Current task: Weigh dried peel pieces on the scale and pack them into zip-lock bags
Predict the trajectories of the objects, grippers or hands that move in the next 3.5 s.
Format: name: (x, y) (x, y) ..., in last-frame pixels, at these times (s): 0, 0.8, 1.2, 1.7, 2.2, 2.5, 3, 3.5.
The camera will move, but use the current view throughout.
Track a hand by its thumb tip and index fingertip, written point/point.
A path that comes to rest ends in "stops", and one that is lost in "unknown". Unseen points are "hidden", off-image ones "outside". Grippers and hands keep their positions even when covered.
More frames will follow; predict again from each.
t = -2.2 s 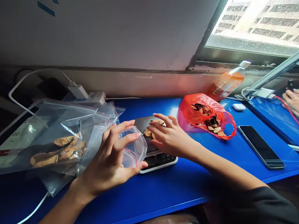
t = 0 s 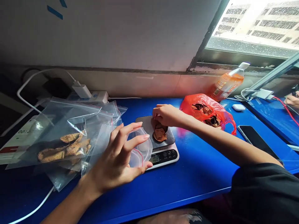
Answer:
clear zip-lock bag with red seal line: (139, 148) (138, 146) (134, 142) stops
left hand: (145, 156)/(146, 138) (145, 153)/(144, 136) (142, 148)/(140, 129) (142, 147)/(141, 129) (141, 147)/(140, 129) (142, 147)/(141, 129) stops
right hand: (157, 116)/(154, 119) (161, 123)/(165, 114) (153, 153)/(151, 140) (155, 153)/(150, 151) (162, 137)/(158, 137) (164, 134)/(159, 135) (155, 128)/(162, 118) (159, 129)/(158, 125)

